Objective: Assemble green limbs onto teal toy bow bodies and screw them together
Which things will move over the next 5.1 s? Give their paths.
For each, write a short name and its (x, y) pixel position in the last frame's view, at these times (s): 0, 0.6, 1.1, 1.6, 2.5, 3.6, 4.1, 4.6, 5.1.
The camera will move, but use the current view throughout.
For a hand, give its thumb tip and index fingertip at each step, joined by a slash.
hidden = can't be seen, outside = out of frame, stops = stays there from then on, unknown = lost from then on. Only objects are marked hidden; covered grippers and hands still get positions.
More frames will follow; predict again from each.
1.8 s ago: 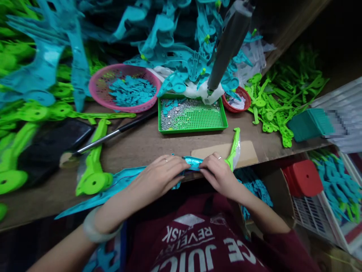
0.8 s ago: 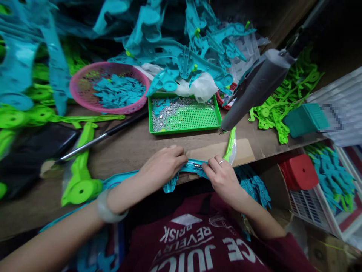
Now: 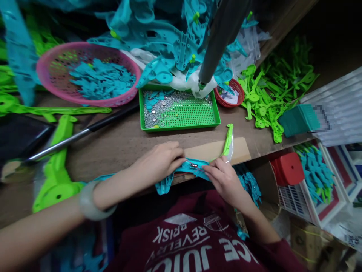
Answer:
teal bow body half with wiring and green limbs: (107, 178) (164, 186) (116, 181) (109, 184) (116, 181) (117, 180) (121, 180) (121, 178) (123, 180)
left hand: (184, 159)/(179, 162) (195, 158)/(193, 163) (173, 172)/(183, 169) (170, 174)/(174, 175) (173, 172)/(178, 172) (173, 166)/(178, 169) (171, 166)/(177, 170) (171, 163)/(176, 169) (176, 165)/(178, 169)
right hand: (207, 172)/(201, 170) (197, 168)/(193, 153) (192, 165)/(186, 167) (191, 172)/(190, 176) (187, 163)/(183, 165) (185, 166)/(180, 169) (184, 165)/(180, 169) (199, 166)/(192, 166) (206, 167)/(203, 172)

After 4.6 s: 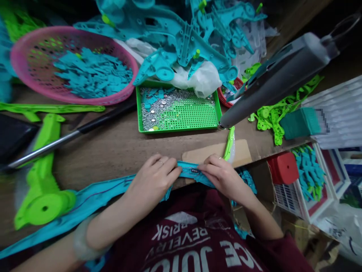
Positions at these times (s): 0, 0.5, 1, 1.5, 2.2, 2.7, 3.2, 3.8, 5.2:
teal bow body half with wiring and green limbs: (119, 186) (121, 188) (119, 187) (120, 187) (121, 185) (122, 185) (133, 183) (138, 177) (131, 179)
left hand: (173, 169)/(177, 173) (178, 171)/(179, 174) (180, 170)/(185, 170) (180, 170)/(184, 170) (183, 171)/(185, 169) (186, 173)/(185, 171) (183, 180)/(186, 172) (183, 171)/(186, 164) (177, 184)/(175, 172)
right hand: (202, 171)/(194, 171) (207, 171)/(204, 176) (208, 175)/(206, 178) (210, 177)/(205, 175) (209, 179)/(203, 176) (207, 183)/(204, 178) (209, 180)/(210, 182) (218, 183)/(208, 175) (215, 181)/(203, 175)

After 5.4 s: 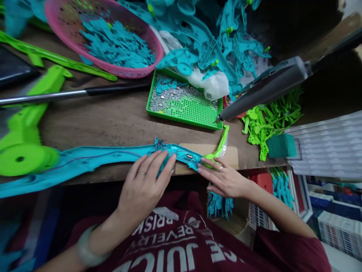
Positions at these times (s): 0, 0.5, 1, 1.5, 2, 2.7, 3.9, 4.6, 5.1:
teal bow body half with wiring and green limbs: (127, 154) (118, 155) (113, 155) (115, 155) (113, 156) (115, 156) (115, 154) (104, 155) (107, 155)
left hand: (169, 170)/(175, 156) (170, 169)/(173, 157) (162, 168)/(170, 157) (158, 170)/(167, 159) (157, 171)/(166, 162) (161, 168)/(170, 157) (168, 168)/(169, 158) (156, 155)/(166, 159) (158, 155)/(165, 158)
right hand: (207, 188)/(197, 170) (161, 139)/(156, 140) (161, 141)/(163, 146) (169, 147)/(169, 151) (165, 147)/(169, 151) (172, 149)/(170, 149) (178, 166)/(173, 161) (177, 157)/(177, 159) (169, 169)/(174, 168)

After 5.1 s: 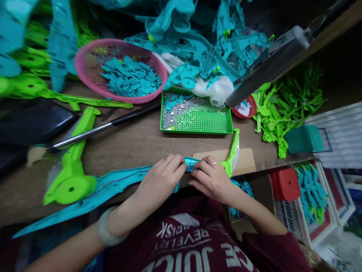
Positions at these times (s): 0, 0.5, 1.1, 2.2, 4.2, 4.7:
right hand: (188, 180)/(192, 177) (192, 174)/(193, 174) (195, 167)/(192, 168) (198, 167)/(189, 166) (197, 175)/(188, 169) (200, 183)/(193, 179)

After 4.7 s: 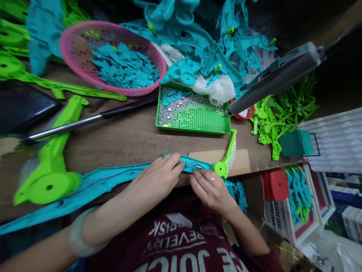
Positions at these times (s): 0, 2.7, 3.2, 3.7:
teal bow body half with wiring and green limbs: (128, 173) (127, 211) stops

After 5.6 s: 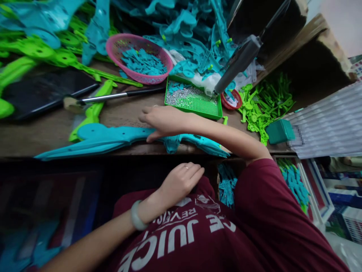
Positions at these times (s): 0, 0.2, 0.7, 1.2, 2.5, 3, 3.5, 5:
teal bow cover half: (141, 134) (143, 131) (148, 135) (151, 132) (154, 140) (152, 144) (155, 138) (152, 138)
grey hanging electric screwdriver: (238, 65) (238, 65) (238, 65) (207, 13) hidden (206, 123) (192, 42) (225, 58)
flat tan wooden strip: hidden hidden (213, 130) (199, 135) stops
left hand: (198, 176)/(204, 173) (182, 157)/(189, 140) (171, 147)/(185, 136) (181, 141)/(190, 132) (184, 147)/(190, 142) (177, 148)/(186, 153) (180, 146)/(189, 139) (183, 146)/(189, 139)
right hand: (147, 138)/(147, 124) (192, 114)/(195, 112) (228, 141)/(224, 130) (203, 67)/(201, 62) unknown

